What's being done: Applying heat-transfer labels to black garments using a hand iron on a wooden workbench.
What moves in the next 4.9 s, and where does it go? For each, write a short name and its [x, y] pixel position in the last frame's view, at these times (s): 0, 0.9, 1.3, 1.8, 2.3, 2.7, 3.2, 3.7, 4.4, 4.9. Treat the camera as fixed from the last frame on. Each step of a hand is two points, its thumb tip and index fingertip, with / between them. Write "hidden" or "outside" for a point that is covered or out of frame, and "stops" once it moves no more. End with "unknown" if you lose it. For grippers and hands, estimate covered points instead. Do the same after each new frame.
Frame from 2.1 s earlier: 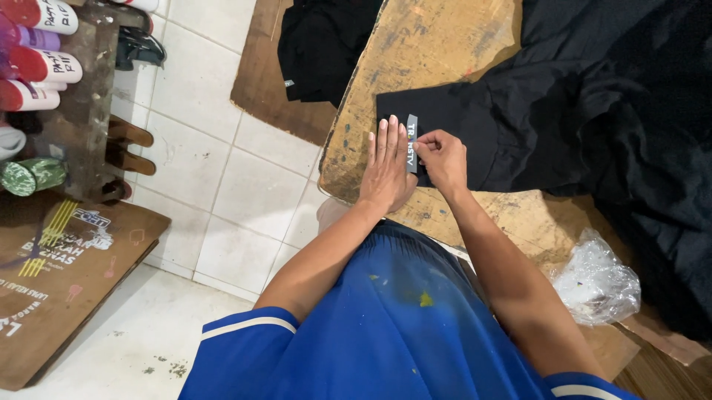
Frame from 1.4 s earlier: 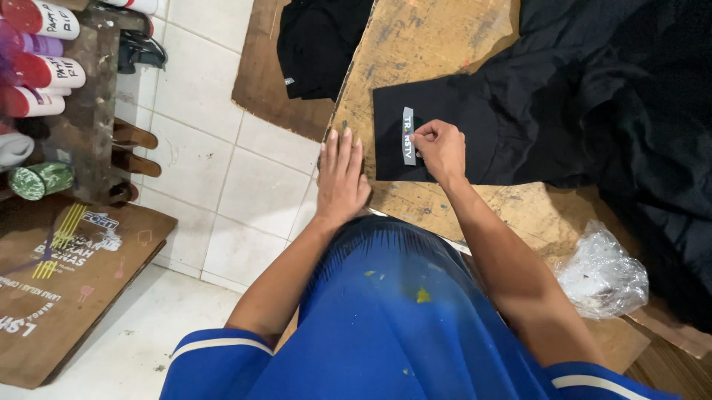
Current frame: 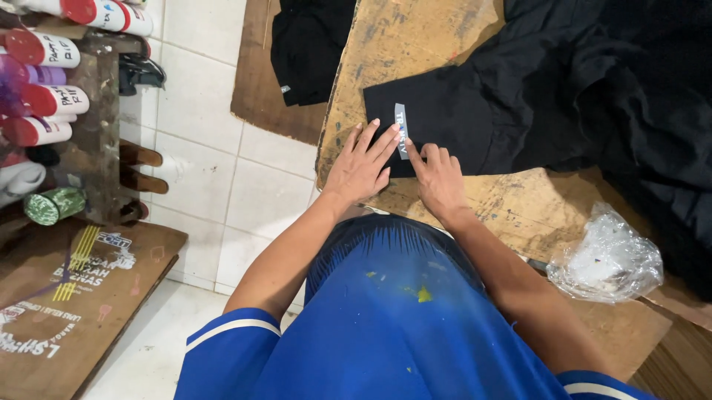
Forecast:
left hand: [388, 168]/[401, 134] [365, 162]/[373, 136] [388, 169]/[403, 140] [377, 171]/[382, 137] [337, 202]/[335, 177] [358, 195]/[360, 168] [363, 195]/[370, 170] [365, 186]/[374, 159] [393, 204]/[405, 182] [373, 168]/[379, 133]
right hand: [424, 163]/[409, 143] [425, 168]/[407, 144] [415, 151]/[411, 123] [408, 149]/[403, 106] stops

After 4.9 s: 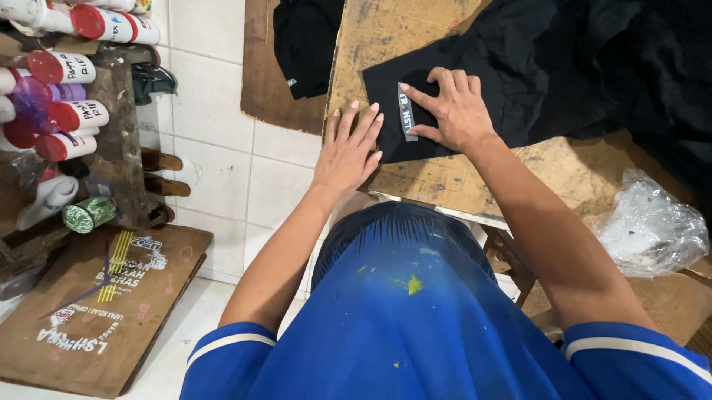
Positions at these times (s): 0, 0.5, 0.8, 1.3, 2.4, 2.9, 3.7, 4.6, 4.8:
electric hand iron: hidden hidden hidden hidden [620, 369] [620, 369] [615, 371] [448, 222] [436, 204]
left hand: [380, 152]/[382, 115] [375, 154]/[375, 119] [370, 155]/[369, 120] [380, 147]/[384, 112] [388, 149]/[405, 121] stops
right hand: [413, 131]/[404, 84] [412, 131]/[403, 84] [413, 131]/[404, 85] [412, 131]/[404, 85] [453, 166]/[472, 122] [522, 330]/[524, 324] [593, 360]/[593, 365] [450, 195]/[477, 201] [435, 182]/[463, 185]

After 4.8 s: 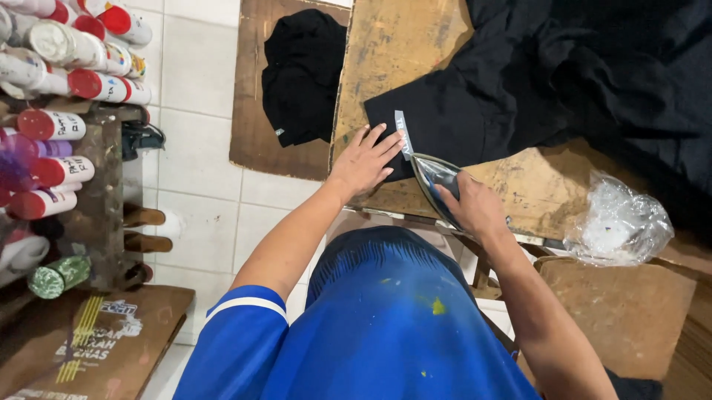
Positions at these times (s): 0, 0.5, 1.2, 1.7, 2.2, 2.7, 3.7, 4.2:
electric hand iron: [451, 194] [449, 176] [441, 138] [441, 138] [423, 145] [415, 136] [429, 151] [441, 162]
left hand: [391, 171]/[401, 144] [392, 170]/[403, 142] [392, 171]/[402, 143] [392, 170]/[403, 141] [369, 175]/[367, 147] [386, 164]/[380, 134] stops
right hand: [437, 190]/[461, 192] [431, 182]/[455, 184] [429, 142]/[455, 144] [430, 142]/[454, 142] [416, 149]/[440, 153] [417, 152]/[441, 149] [421, 165]/[445, 165] [427, 180]/[451, 178]

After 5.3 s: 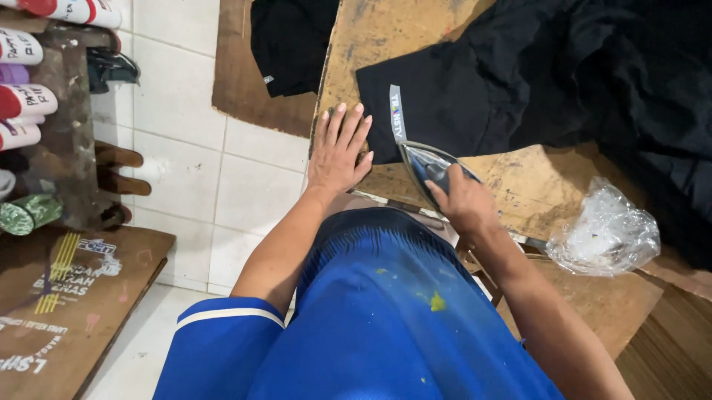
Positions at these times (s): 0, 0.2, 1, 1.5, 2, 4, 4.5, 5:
electric hand iron: [442, 181] [442, 155] [424, 129] [421, 137] [418, 156] [560, 369] hidden hidden
black long-sleeved garment: [599, 78] [599, 78] [599, 78] [599, 78] [599, 78] [599, 78] [629, 39] [617, 54]
left hand: [372, 151]/[372, 116] [372, 150]/[372, 116] [371, 145]/[369, 108] [371, 148]/[369, 112] [319, 163]/[315, 134] [346, 128]/[346, 120] [370, 127]/[363, 125] [377, 126]/[367, 107]
right hand: [426, 185]/[452, 183] [432, 161]/[459, 162] [412, 137]/[440, 138] [413, 136]/[441, 136] [410, 149]/[438, 152] [512, 340]/[511, 341] [540, 93]/[562, 80] [599, 81]/[605, 89]

